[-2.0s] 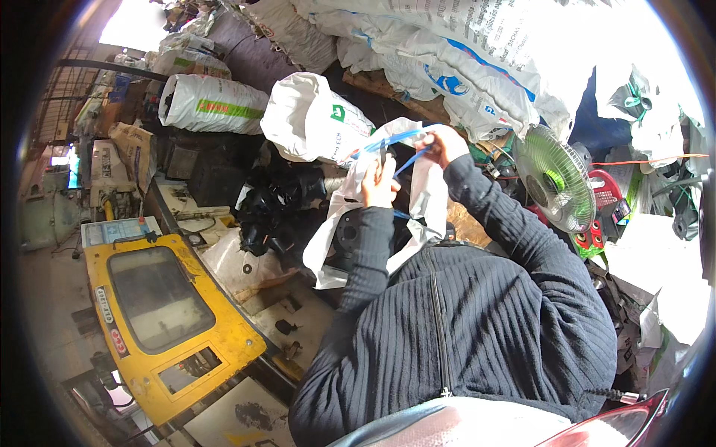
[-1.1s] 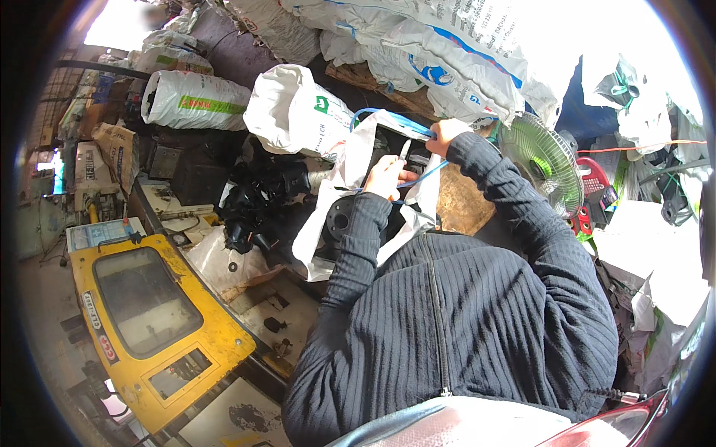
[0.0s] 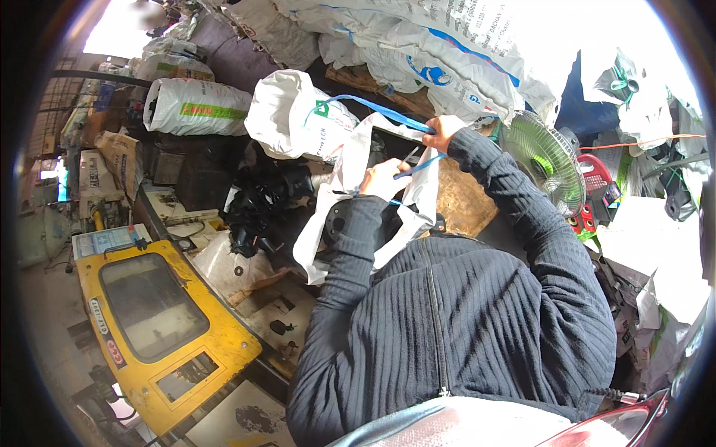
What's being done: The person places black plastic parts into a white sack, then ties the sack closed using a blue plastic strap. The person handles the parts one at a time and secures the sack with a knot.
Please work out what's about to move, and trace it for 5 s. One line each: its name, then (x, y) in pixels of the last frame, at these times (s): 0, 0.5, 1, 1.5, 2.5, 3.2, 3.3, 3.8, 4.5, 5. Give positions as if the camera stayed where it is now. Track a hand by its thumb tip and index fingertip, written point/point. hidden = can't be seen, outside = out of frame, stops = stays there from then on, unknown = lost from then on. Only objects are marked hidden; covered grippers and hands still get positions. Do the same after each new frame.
white woven sack of black parts: (369, 196) (368, 196) (364, 201) (369, 199) (376, 192) (387, 199) (387, 200) (377, 188) (346, 202) (349, 208)
blue plastic strap: (397, 116) (416, 108) (409, 128) (393, 170) (449, 149) (360, 213) (356, 217) (376, 207) (299, 248) (363, 197)
small metal knife: (408, 156) (378, 149) (379, 154) (381, 161) (336, 165) (371, 168) (375, 167) (366, 197) (315, 282) (365, 278)
left hand: (406, 177)/(402, 165) (389, 152)/(388, 155) (395, 162)/(397, 164) (384, 180)/(383, 176) (359, 181)/(357, 177) (368, 188)/(368, 182) (376, 192)/(376, 182) (367, 205)/(373, 203) (323, 294)/(326, 283) (370, 284)/(370, 279)
right hand: (422, 139)/(427, 130) (405, 162)/(418, 152) (413, 166)/(411, 167) (441, 160)/(440, 156) (437, 148)/(442, 125) (348, 234)/(352, 230) (341, 248)/(347, 242) (370, 220)/(371, 227) (362, 255)/(360, 232) (357, 252)/(363, 242)

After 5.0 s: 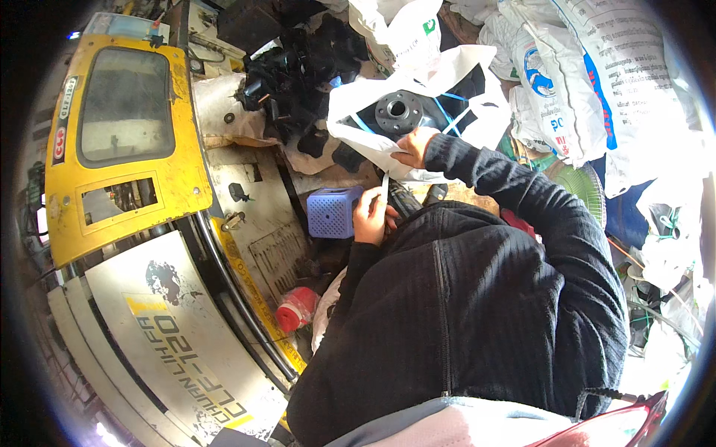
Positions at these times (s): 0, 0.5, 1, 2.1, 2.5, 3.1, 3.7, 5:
white woven sack of black parts: (416, 114) (419, 118) (419, 116) (416, 119) (413, 117) (423, 121) (428, 107) (434, 111)
blue plastic strap: (439, 114) (444, 119) (445, 117) (338, 215) (317, 228) (441, 122) (408, 145) (359, 106)
small metal knife: (384, 188) (387, 184) (376, 174) (224, 255) hidden hidden (362, 135) (334, 107)
left hand: (385, 197)/(387, 192) (398, 179)/(399, 177) (390, 186)/(392, 176) (255, 271)/(253, 273) (342, 197)/(344, 194) (451, 143)/(445, 149) (374, 150)/(371, 154) (340, 119)/(339, 119)
right hand: (395, 158)/(404, 153) (392, 163)/(407, 161) (392, 163)/(407, 161) (438, 151)/(435, 148) (435, 155)/(431, 153) (438, 153)/(436, 148) (384, 141)/(371, 113) (351, 122)/(371, 130)

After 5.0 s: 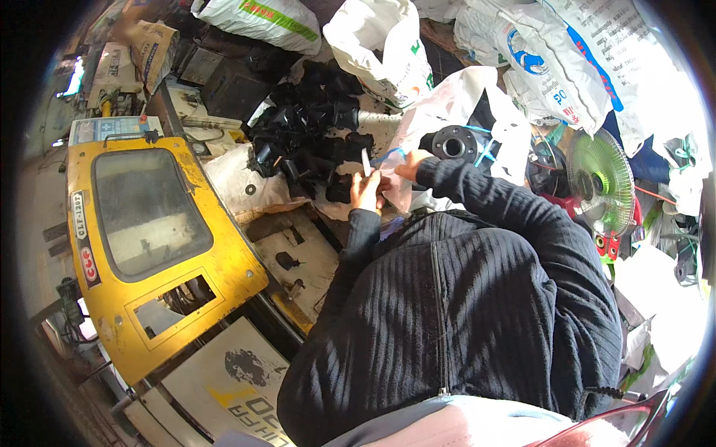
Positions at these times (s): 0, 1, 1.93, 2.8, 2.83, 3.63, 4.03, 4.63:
white woven sack of black parts: (459, 136) (459, 142) (465, 140) (459, 146) (457, 146) (466, 146) (480, 138) (480, 132)
blue plastic strap: (389, 154) (402, 153) (408, 142) (298, 175) (298, 176) (422, 172) (434, 170) (463, 121)
small metal knife: (366, 163) (392, 171) (388, 153) (166, 171) (173, 162) (368, 124) (416, 89) (480, 74)
left hand: (377, 173)/(374, 172) (390, 177)/(393, 169) (388, 169)/(391, 173) (193, 175)/(191, 172) (205, 168)/(202, 161) (395, 147)/(395, 149) (438, 120)/(436, 118) (474, 100)/(474, 98)
right hand: (388, 173)/(406, 173) (410, 174)/(412, 172) (402, 179)/(404, 177) (424, 186)/(423, 180) (424, 186)/(423, 179) (455, 152)/(465, 128) (477, 156)/(484, 128) (466, 108)/(457, 106)

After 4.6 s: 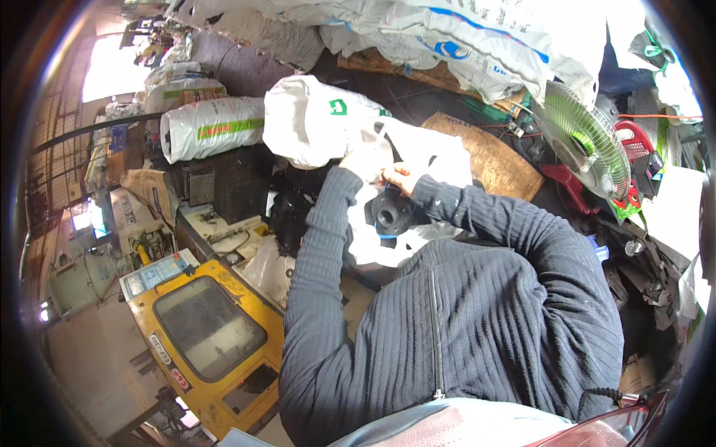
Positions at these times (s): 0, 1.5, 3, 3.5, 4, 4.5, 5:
white woven sack of black parts: (408, 190) (408, 189) (407, 185) (408, 193) (411, 198) (409, 206) (403, 204)
blue plastic strap: (387, 190) (362, 146) (351, 132) (350, 157) (385, 169) (377, 135) (396, 88)
small metal knife: (380, 134) (368, 145) (377, 142) (357, 144) (361, 143) (365, 141) (332, 131)
left hand: (386, 165)/(387, 161) (376, 151)/(383, 147) (381, 139)/(385, 140) (375, 147)/(379, 143) (369, 164)/(371, 158) (373, 141)/(369, 130) (350, 140)/(353, 136)
right hand: (384, 176)/(378, 177) (371, 128)/(376, 118) (377, 129)/(387, 131) (375, 130)/(375, 126) (416, 136)/(404, 127) (358, 128)/(353, 122) (457, 47)/(455, 12)

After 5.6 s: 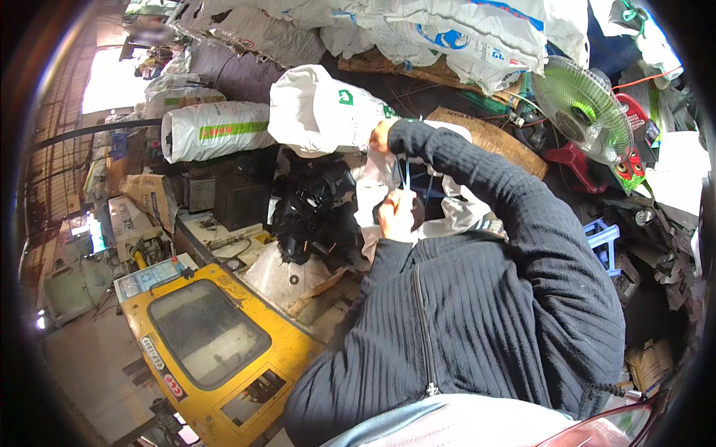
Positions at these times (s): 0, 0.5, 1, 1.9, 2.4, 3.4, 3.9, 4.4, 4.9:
white woven sack of black parts: (416, 184) (415, 185) (412, 184) (414, 194) (415, 190) (416, 187) (424, 190) (432, 190) (434, 186)
blue plastic strap: (407, 177) (409, 165) (420, 183) (428, 199) (408, 232) (414, 269) (427, 172) (511, 189) (498, 222)
small metal knife: (399, 181) (428, 172) (431, 216) (446, 246) (449, 252) (415, 240) (396, 233) (431, 198) (444, 193)
left hand: (405, 193)/(410, 196) (428, 188)/(422, 194) (434, 225)/(439, 225) (461, 245)/(469, 241) (453, 256)/(446, 249) (445, 234)/(440, 231) (409, 225)/(411, 216) (428, 198)/(430, 197) (446, 207)/(442, 205)
right hand: (372, 146)/(370, 141) (377, 146)/(370, 139) (462, 145)/(453, 141) (440, 194)/(431, 191) (433, 202)/(431, 189) (447, 200)/(428, 202) (452, 150)/(453, 172) (466, 234)/(457, 220) (436, 231)/(445, 216)

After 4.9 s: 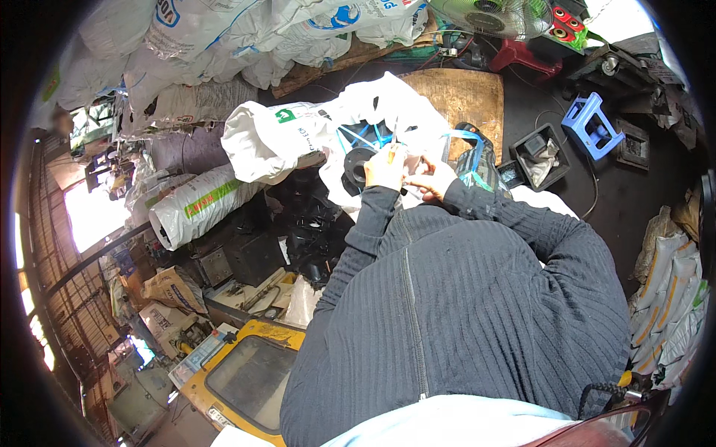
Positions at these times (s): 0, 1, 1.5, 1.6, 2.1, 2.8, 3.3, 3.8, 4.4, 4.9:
white woven sack of black parts: (383, 140) (384, 143) (372, 149) (372, 149) (372, 149) (388, 167) (383, 155) (375, 141) stops
blue plastic strap: (461, 136) (377, 172) (430, 166) (418, 162) (405, 166) (363, 140) (357, 135) (353, 126) (346, 120) (347, 135)
small metal knife: (394, 140) (377, 161) (345, 190) (391, 176) (377, 172) (359, 167) (320, 122) (323, 95) (297, 98) (316, 151)
left hand: (402, 150)/(400, 152) (406, 165)/(402, 164) (358, 182)/(357, 170) (400, 173)/(399, 164) (421, 166)/(419, 154) (386, 159)/(387, 173) (326, 126)/(336, 135) (326, 105)/(326, 108) (328, 111)/(327, 116) (322, 151)/(332, 153)
right hand: (407, 177)/(411, 161) (417, 163)/(411, 158) (456, 182)/(457, 175) (436, 171)/(446, 169) (401, 170)/(427, 180) (320, 140)/(321, 143) (308, 120)/(313, 122) (360, 154)/(354, 132) (349, 131)/(356, 134) (359, 127)/(359, 129)

